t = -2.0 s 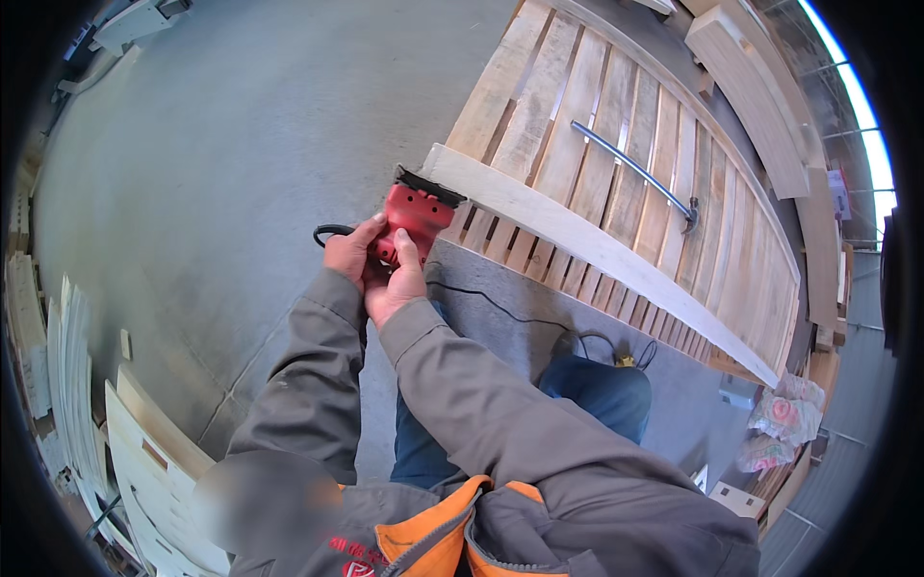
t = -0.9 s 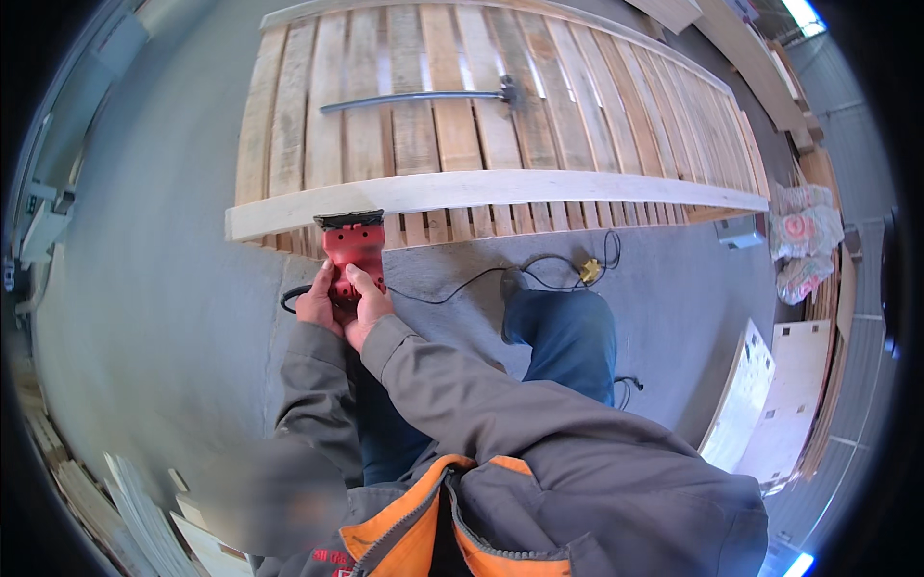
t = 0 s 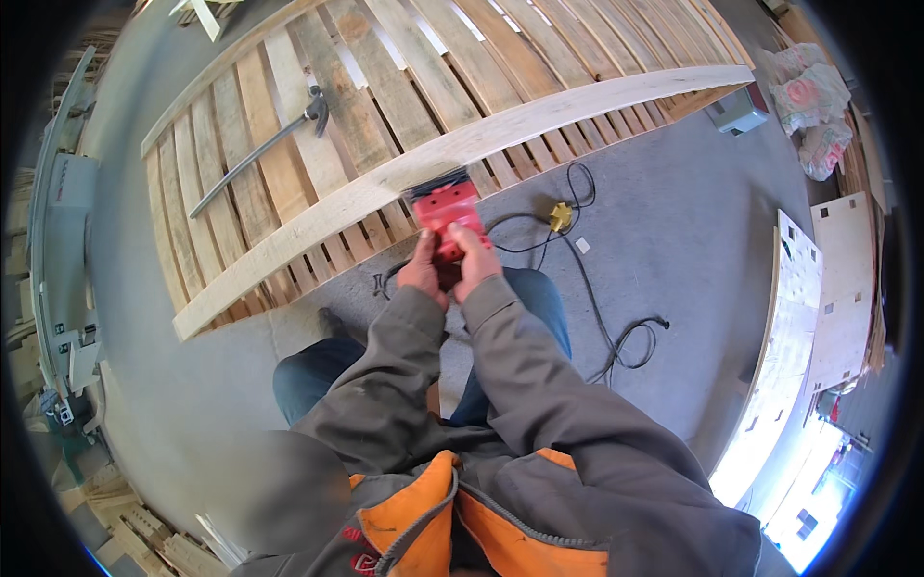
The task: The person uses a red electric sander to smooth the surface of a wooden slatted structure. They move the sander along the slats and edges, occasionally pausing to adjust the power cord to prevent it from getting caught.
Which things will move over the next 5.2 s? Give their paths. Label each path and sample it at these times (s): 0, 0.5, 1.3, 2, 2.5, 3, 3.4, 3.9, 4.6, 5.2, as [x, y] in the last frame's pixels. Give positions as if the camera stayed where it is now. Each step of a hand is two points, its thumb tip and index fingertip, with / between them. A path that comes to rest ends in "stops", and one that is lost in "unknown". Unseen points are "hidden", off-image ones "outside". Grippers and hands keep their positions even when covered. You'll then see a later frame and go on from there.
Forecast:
red electric sander: [448, 211] [462, 208] [291, 293] [315, 269] [425, 198] [545, 154] [607, 136] [580, 181] [415, 210] [284, 178]
left hand: [426, 230]/[438, 233] [446, 229]/[454, 230] [279, 314]/[288, 310] [296, 293]/[313, 286] [402, 226]/[424, 219] [524, 180]/[536, 184] [601, 162]/[606, 164] [577, 276]/[572, 257] [434, 397]/[431, 381] [475, 426]/[474, 420]
right hand: [456, 226]/[450, 222] [469, 222]/[466, 218] [291, 308]/[293, 302] [312, 287]/[316, 284] [439, 212]/[443, 216] [561, 164]/[557, 165] [623, 148]/[610, 148] [600, 194]/[584, 188] [439, 217]/[450, 184] [279, 166]/[295, 140]

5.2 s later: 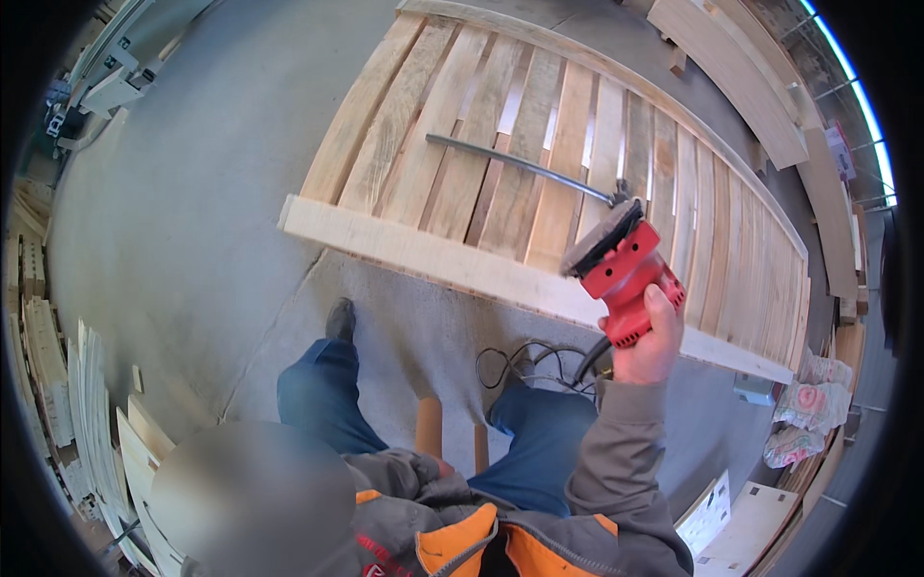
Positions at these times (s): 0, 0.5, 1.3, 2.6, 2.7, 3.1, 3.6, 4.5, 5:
red electric sander: [627, 274] [642, 216] [432, 136] [386, 99] [396, 92] [405, 59] [430, 35] [433, 55] [416, 51]
small wooden bench: [437, 433] [439, 440] [354, 364] [330, 323] stops
left hand: [450, 487]/[445, 479] [455, 502]/[442, 493] [346, 388]/[330, 388] [242, 227]/[239, 213] stops
right hand: [657, 284]/[650, 256] [676, 217]/[668, 204] [434, 150]/[481, 110] [384, 86]/[426, 63] [393, 77]/[436, 56] [401, 42]/[444, 25] [421, 16]/[463, 3] [427, 35]/[472, 22] [408, 33]/[451, 20]

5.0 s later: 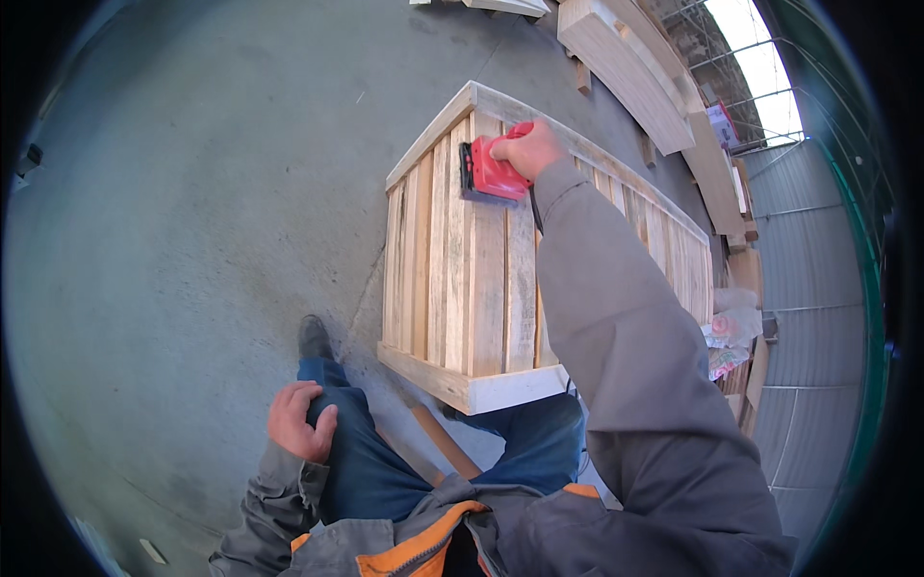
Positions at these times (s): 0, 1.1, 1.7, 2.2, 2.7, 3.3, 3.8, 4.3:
red electric sander: [494, 167] [511, 182] [502, 299] [501, 285] [497, 216] [493, 151] [509, 179] hidden
left hand: [331, 412]/[317, 392] [329, 406]/[315, 388] [508, 386]/[503, 327] [568, 306]/[559, 258] [554, 182]/[546, 151] [547, 96]/[531, 84] [554, 129]/[542, 114] [556, 264]/[545, 228]
right hand: [497, 150]/[527, 132] [515, 169]/[545, 150] [505, 294]/[546, 252] [506, 259]/[515, 227] [498, 166]/[498, 157] [491, 107]/[495, 101] [506, 136]/[505, 129] [501, 240]/[507, 217]

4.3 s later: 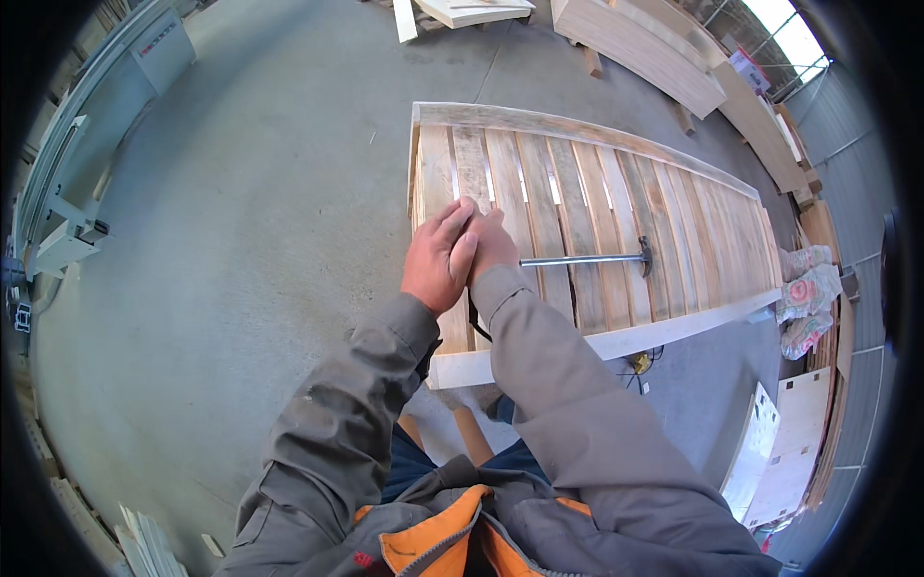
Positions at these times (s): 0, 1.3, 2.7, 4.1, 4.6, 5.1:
left hand: [471, 235]/[466, 207] [439, 164]/[437, 144] [459, 132]/[457, 120] [468, 299]/[457, 263] [443, 187]/[439, 165] [444, 124]/[444, 113]
right hand: [456, 230]/[462, 209] [424, 168]/[430, 160] [449, 140]/[459, 132] [451, 286]/[461, 262] [434, 183]/[440, 173] [437, 134]/[444, 124]

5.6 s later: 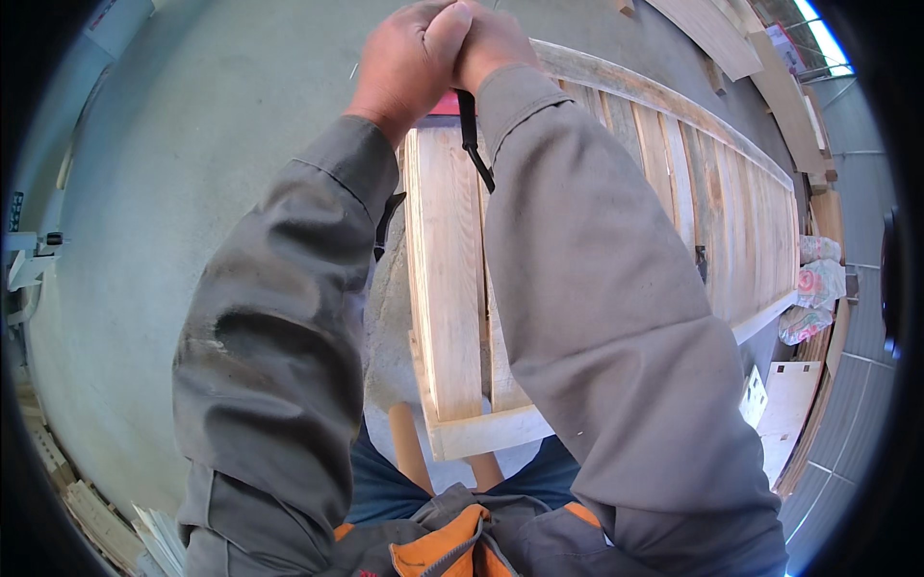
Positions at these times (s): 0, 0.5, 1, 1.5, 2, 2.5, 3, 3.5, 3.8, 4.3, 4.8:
red electric sander: [448, 104] [476, 188] hidden hidden hidden hidden [468, 130] [418, 225] [417, 158] [456, 120] hidden
left hand: [461, 8]/[463, 6] [503, 105]/[491, 77] [554, 308]/[539, 244] [544, 423]/[532, 366] [496, 294]/[480, 229] [477, 98]/[471, 73] [447, 30]/[453, 29] [509, 240]/[479, 178] [497, 133]/[477, 96] [438, 19]/[442, 17] [481, 190]/[460, 135]
right hand: [444, 32]/[462, 13] [467, 112]/[486, 86] [511, 264]/[525, 224] [505, 367]/[522, 327] [463, 252]/[475, 211] [458, 101]/[469, 78] [444, 54]/[456, 34] [470, 204]/[490, 157] [467, 128]/[482, 98] [433, 59]/[445, 27] [447, 173]/[462, 134]

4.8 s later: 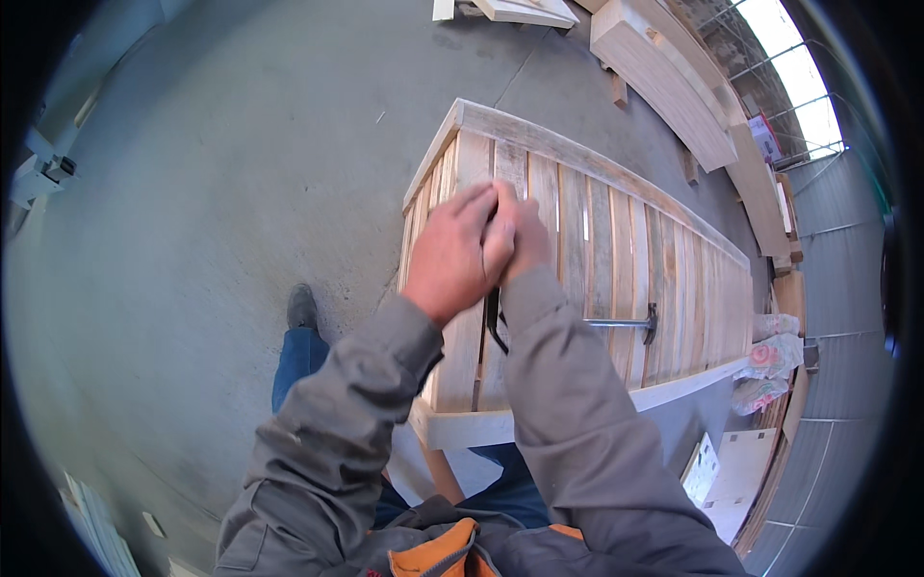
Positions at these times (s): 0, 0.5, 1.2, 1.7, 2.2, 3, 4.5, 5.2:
red electric sander: hidden hidden [474, 169] hidden hidden hidden hidden [492, 370]
left hand: [511, 226]/[499, 190] [522, 203]/[511, 176] [501, 101]/[494, 97] [497, 226]/[492, 197] [496, 389]/[490, 338] [504, 222]/[495, 192] [510, 278]/[506, 242] [506, 401]/[495, 353]
right hand: [477, 216]/[490, 191] [490, 200]/[503, 181] [478, 117]/[488, 106] [474, 224]/[485, 201] [466, 359]/[484, 319] [474, 215]/[485, 199] [486, 268]/[498, 242] [471, 374]/[496, 325]

